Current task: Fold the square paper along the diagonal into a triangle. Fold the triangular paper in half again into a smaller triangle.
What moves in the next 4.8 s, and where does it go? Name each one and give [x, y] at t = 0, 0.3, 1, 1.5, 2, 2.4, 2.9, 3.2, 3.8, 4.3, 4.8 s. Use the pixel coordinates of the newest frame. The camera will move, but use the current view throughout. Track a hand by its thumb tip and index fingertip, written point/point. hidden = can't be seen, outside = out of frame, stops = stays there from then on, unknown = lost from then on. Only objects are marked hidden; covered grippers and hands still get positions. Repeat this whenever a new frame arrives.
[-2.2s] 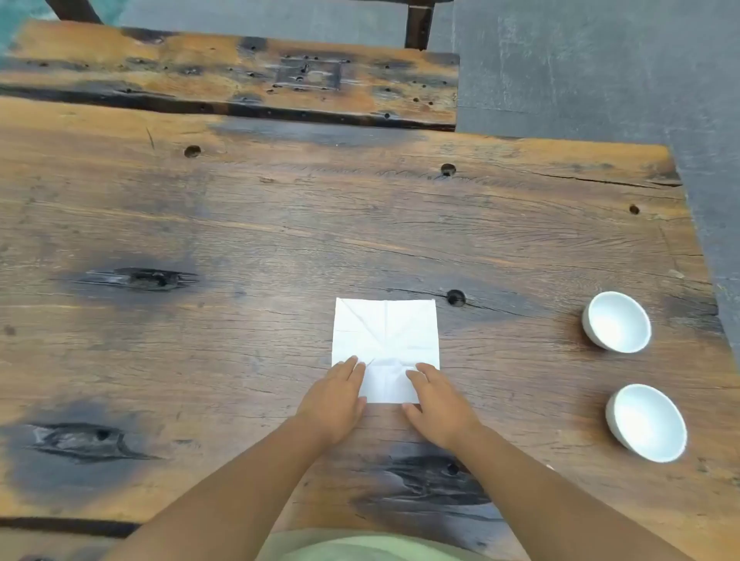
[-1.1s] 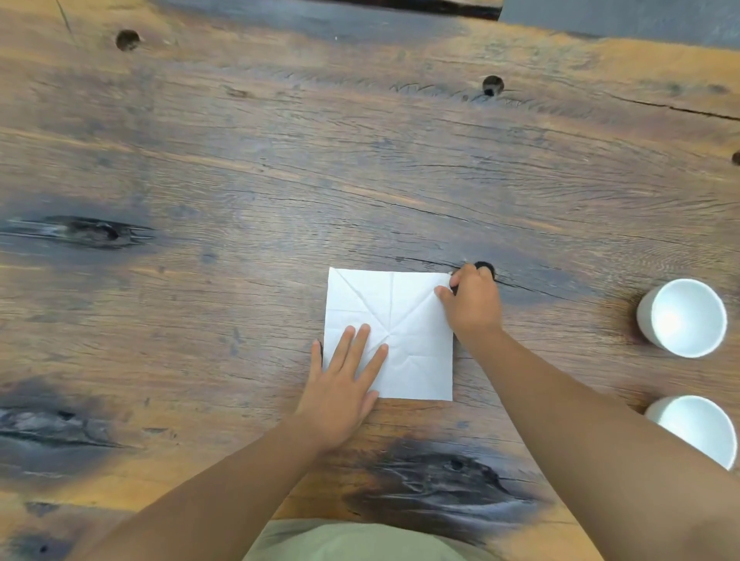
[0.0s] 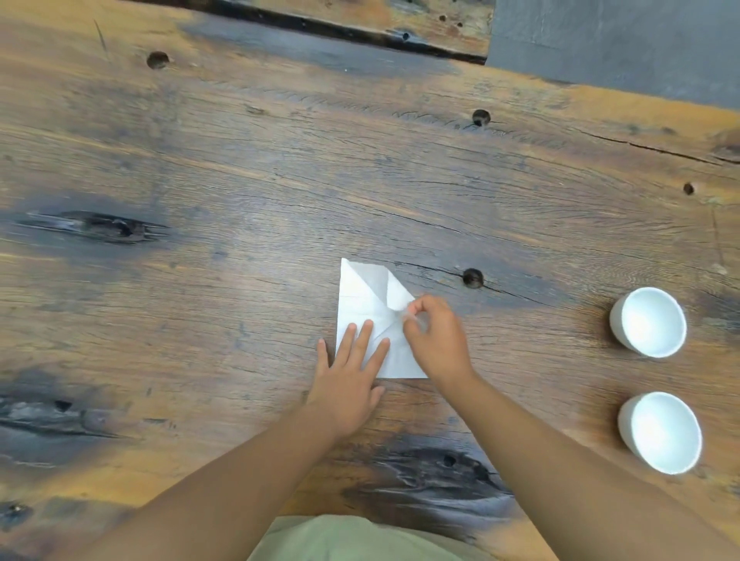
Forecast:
white folding paper: [377, 322] [373, 329] [364, 341] [367, 341] [374, 341] [371, 341] [369, 343] [366, 346] [361, 350] [360, 353] [361, 356]
left hand: [383, 381]/[385, 335] [350, 404]/[348, 358] [330, 413]/[331, 367] [312, 402]/[323, 378] [368, 351]/[372, 312] [367, 358]/[364, 307] [368, 369]/[355, 305] [369, 372]/[343, 309] [369, 377]/[327, 321] [360, 370]/[336, 317] [352, 381]/[329, 330]
right hand: [408, 320]/[408, 318] [375, 357]/[372, 354] [353, 372]/[352, 369] [361, 380]/[348, 371] [423, 376]/[416, 361] [416, 409]/[424, 362] [418, 408]/[431, 363] [419, 391]/[433, 349] [389, 375]/[390, 332] [392, 377]/[399, 335] [388, 388]/[395, 347]

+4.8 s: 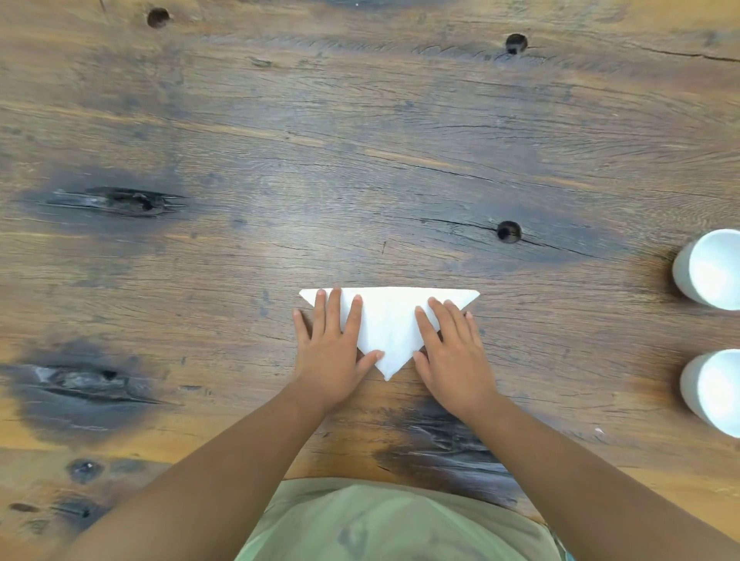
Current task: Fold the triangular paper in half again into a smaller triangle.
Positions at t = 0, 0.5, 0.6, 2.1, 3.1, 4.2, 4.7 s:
left hand: [380, 346]/[353, 295] [396, 348]/[384, 292] [401, 348]/[396, 290] [395, 353]/[392, 291] [379, 350]/[377, 292] [322, 367]/[307, 310] [326, 360]/[308, 306]
right hand: [418, 352]/[424, 310] [405, 344]/[412, 293] [400, 344]/[406, 290] [457, 338]/[472, 284] [389, 355]/[385, 295] [389, 356]/[385, 295] [388, 348]/[386, 291]

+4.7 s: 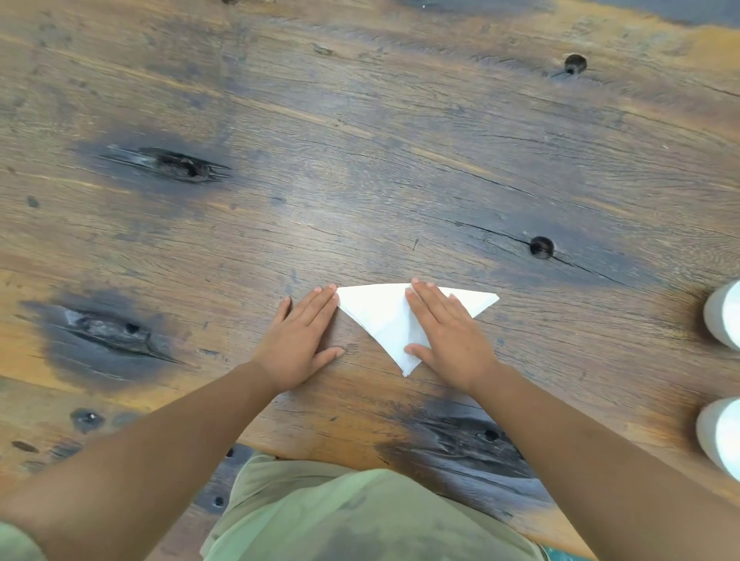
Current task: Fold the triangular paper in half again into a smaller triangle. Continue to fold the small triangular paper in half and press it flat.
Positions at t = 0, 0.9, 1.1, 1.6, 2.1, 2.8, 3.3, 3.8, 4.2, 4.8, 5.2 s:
white folding paper: [398, 317] [410, 318] [410, 319] [405, 315] [416, 291] [427, 326] [435, 309] [438, 305] [439, 304] [431, 311] [430, 311]
left hand: [344, 345]/[334, 290] [403, 338]/[398, 291] [404, 337]/[397, 291] [403, 337]/[399, 292] [411, 300]/[408, 249] [416, 308]/[418, 311] [408, 299]/[407, 299] [404, 297]/[402, 293] [416, 311]/[410, 285] [414, 343]/[433, 279] [411, 344]/[436, 276]
right hand: [406, 343]/[412, 287] [421, 341]/[429, 294] [420, 337]/[423, 313] [407, 319]/[419, 318] [428, 316]/[429, 316] [451, 321]/[452, 330] [462, 302]/[466, 311] [465, 301]/[476, 304] [469, 306]/[481, 301] [434, 348]/[444, 302] [438, 347]/[444, 301]

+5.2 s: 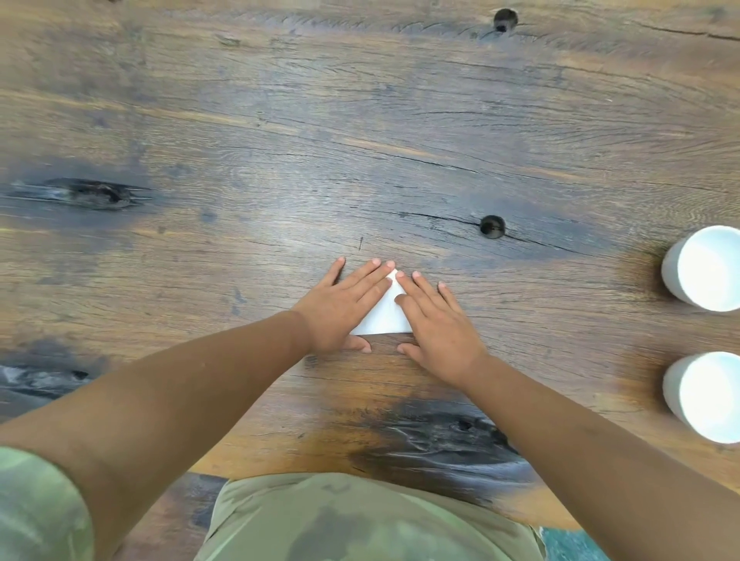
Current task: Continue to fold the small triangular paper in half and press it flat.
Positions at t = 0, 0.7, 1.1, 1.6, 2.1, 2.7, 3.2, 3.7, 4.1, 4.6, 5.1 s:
white folding paper: [386, 311] [397, 310] [397, 309] [389, 310] [389, 315] [384, 312] [381, 314] [389, 312] [398, 309] [395, 309] [362, 308]
left hand: [371, 348]/[387, 274] [371, 347]/[386, 275] [370, 347]/[387, 275] [378, 331]/[380, 278] [378, 354]/[382, 290] [361, 364]/[364, 306] [326, 392]/[336, 337] [339, 360]/[342, 339] [388, 354]/[388, 311] [377, 363]/[389, 313] [345, 370]/[344, 322]
right hand: [399, 347]/[399, 299] [453, 394]/[451, 336] [456, 395]/[454, 337] [403, 338]/[408, 305] [398, 335]/[390, 287] [397, 338]/[390, 289] [396, 338]/[390, 286] [415, 330]/[417, 292] [431, 323]/[448, 314] [430, 324]/[431, 325] [377, 349]/[375, 311]

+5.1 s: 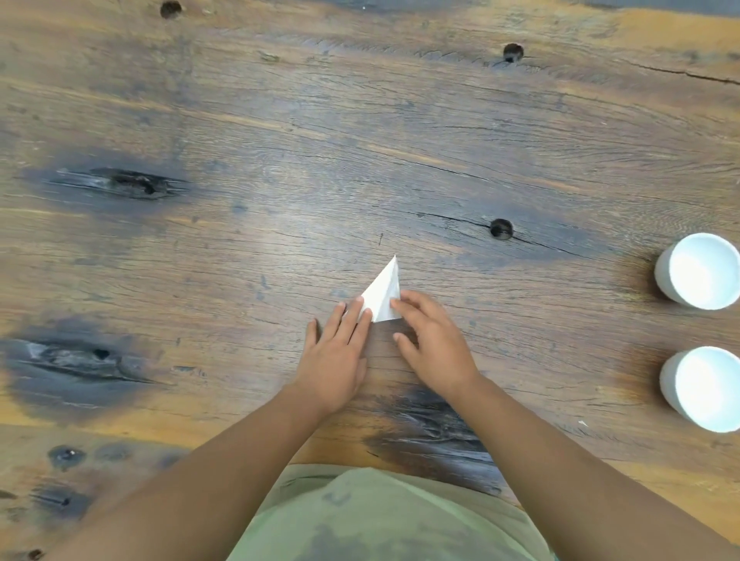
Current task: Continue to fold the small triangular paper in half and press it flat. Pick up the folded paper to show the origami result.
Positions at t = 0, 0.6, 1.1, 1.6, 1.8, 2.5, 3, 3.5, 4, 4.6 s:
white folding paper: [383, 296] [377, 298] [382, 293] [380, 291] [383, 284] [393, 291] [392, 290] [391, 290] [396, 290] [400, 291]
left hand: [363, 355]/[364, 309] [330, 363]/[334, 325] [357, 287]/[382, 256] [360, 298]/[376, 263] [356, 310]/[358, 273] [368, 363]/[357, 315] [362, 337]/[358, 302] [388, 332]/[384, 284] [396, 340]/[384, 283] [398, 334]/[387, 282]
right hand: [397, 333]/[395, 299] [389, 341]/[376, 304] [365, 357]/[349, 314] [373, 366]/[355, 315] [403, 366]/[389, 316] [420, 361]/[428, 306] [415, 334]/[422, 293] [391, 323]/[399, 275] [404, 328]/[417, 283] [416, 335]/[433, 290]

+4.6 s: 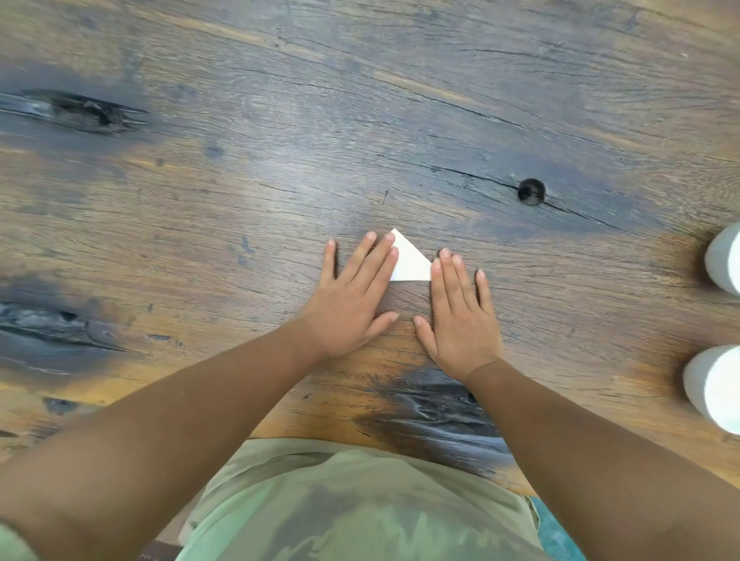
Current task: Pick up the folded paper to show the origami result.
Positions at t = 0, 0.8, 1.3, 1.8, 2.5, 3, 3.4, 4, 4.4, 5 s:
white folding paper: [404, 261] [409, 264] [394, 268] [396, 267] [397, 265] [452, 229] outside hidden hidden hidden
left hand: [398, 311]/[389, 250] [404, 284]/[401, 232] [359, 319]/[354, 270] [365, 304]/[359, 262] [380, 266]/[371, 267] [427, 229]/[409, 225] [596, 37]/outside unknown
right hand: [419, 311]/[441, 261] [419, 311]/[440, 262] [420, 312]/[441, 263] [426, 305]/[439, 257] [420, 256]/[425, 228] [450, 237]/[453, 230] outside unknown

